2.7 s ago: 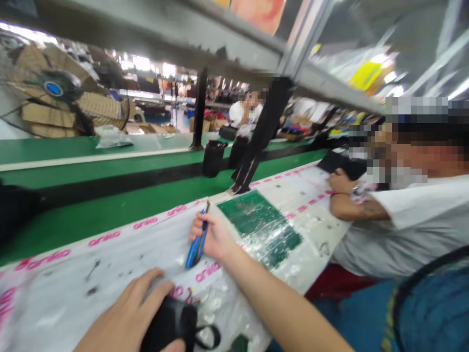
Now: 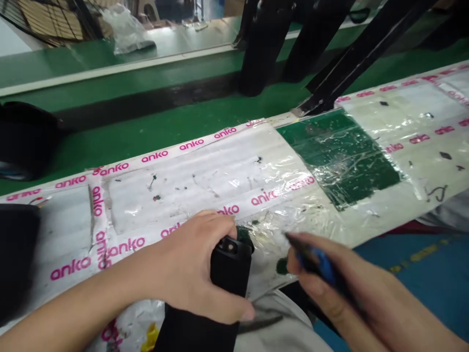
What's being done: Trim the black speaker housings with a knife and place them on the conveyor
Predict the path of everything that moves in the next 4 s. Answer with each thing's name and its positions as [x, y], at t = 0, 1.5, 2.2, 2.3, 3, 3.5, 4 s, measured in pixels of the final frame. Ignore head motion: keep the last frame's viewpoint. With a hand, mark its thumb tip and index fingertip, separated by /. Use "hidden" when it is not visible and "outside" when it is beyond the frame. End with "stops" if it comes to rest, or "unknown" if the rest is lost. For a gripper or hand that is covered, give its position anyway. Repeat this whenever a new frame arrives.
blue utility knife: hidden [284, 273] [285, 273] [285, 273] [286, 273] [267, 265] hidden
black speaker housing: [209, 303] [218, 309] [221, 324] [222, 325] [223, 315] [226, 325] [202, 325]
left hand: [254, 317]/[224, 257] [254, 303]/[231, 259] [258, 297]/[228, 259] [259, 297]/[230, 259] [256, 299]/[233, 264] [253, 289]/[232, 263] [223, 283]/[240, 238]

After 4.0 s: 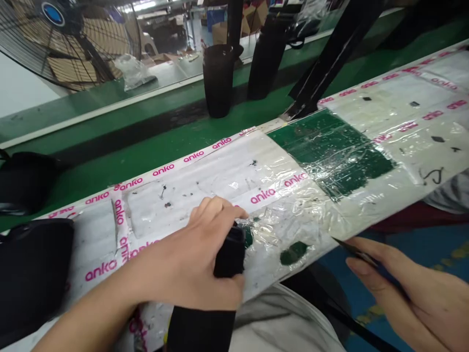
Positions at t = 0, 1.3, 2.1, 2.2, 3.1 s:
black speaker housing: [211, 298] [235, 298] [237, 293] [236, 294] [232, 296]
left hand: [227, 267]/[238, 228] [258, 273]/[233, 238] [254, 272]/[232, 241] [255, 273]/[231, 241] [254, 277]/[235, 240]

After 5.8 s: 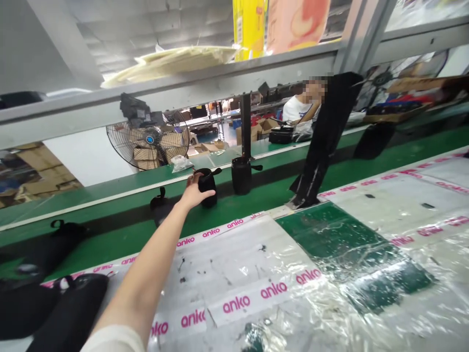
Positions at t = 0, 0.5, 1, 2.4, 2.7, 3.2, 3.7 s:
black speaker housing: [206, 187] [212, 252] outside outside outside outside outside
left hand: [206, 183]/[201, 175] [208, 238]/[195, 210] outside/[234, 295] outside/[252, 319] outside/[254, 318] outside/[251, 328] outside/[256, 328]

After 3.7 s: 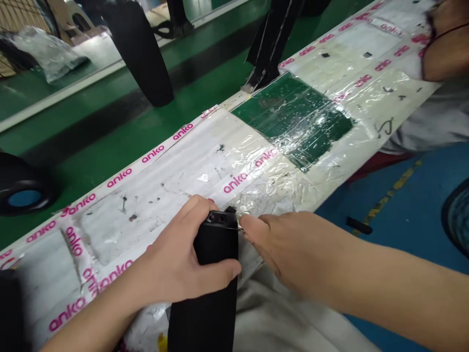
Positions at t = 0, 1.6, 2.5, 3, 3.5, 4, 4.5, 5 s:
blue utility knife: [253, 233] hidden [301, 254] [271, 231] [275, 238] [275, 229] stops
black speaker housing: [208, 288] [214, 305] [225, 289] [228, 280] [228, 278] [223, 266] [224, 277] [221, 276]
left hand: [232, 258]/[221, 230] [237, 254]/[218, 233] [255, 278]/[222, 219] [248, 262]/[227, 217] [232, 254]/[227, 224] [227, 248]/[221, 226] [227, 250]/[220, 229] [234, 248]/[217, 231]

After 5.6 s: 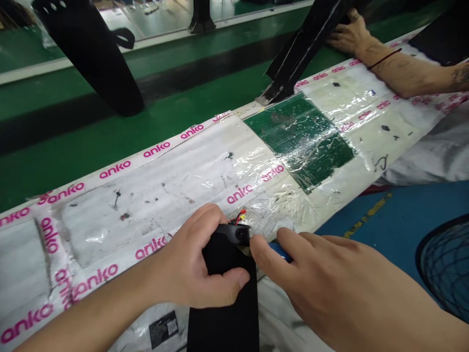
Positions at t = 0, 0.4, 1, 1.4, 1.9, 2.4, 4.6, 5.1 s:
blue utility knife: [279, 251] [269, 248] [276, 251] [282, 248] [274, 244] [283, 245] hidden hidden
black speaker housing: [224, 296] [225, 295] [232, 301] [234, 298] [234, 297] [226, 300] outside outside
black speaker housing: [95, 55] [95, 55] [95, 55] [95, 55] [95, 55] [95, 55] [29, 86] [146, 256]
left hand: [238, 269]/[220, 245] [238, 269]/[220, 242] [249, 263]/[232, 247] [250, 265]/[232, 248] [251, 263]/[233, 245] [244, 265]/[229, 244] outside unknown
right hand: [305, 279]/[255, 247] [288, 257]/[252, 241] [309, 269]/[276, 255] [299, 273]/[262, 248] [294, 265]/[260, 244] [294, 249]/[269, 243] unknown

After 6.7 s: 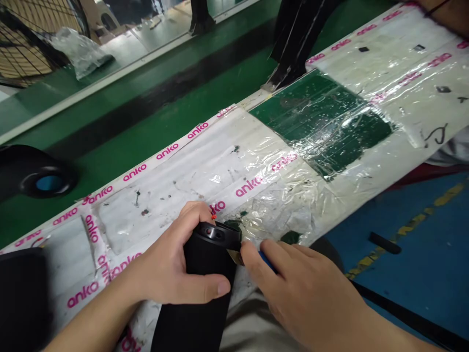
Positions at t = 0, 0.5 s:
blue utility knife: [265, 260] [259, 245]
right hand: [271, 261]/[242, 250] [273, 273]/[242, 253]

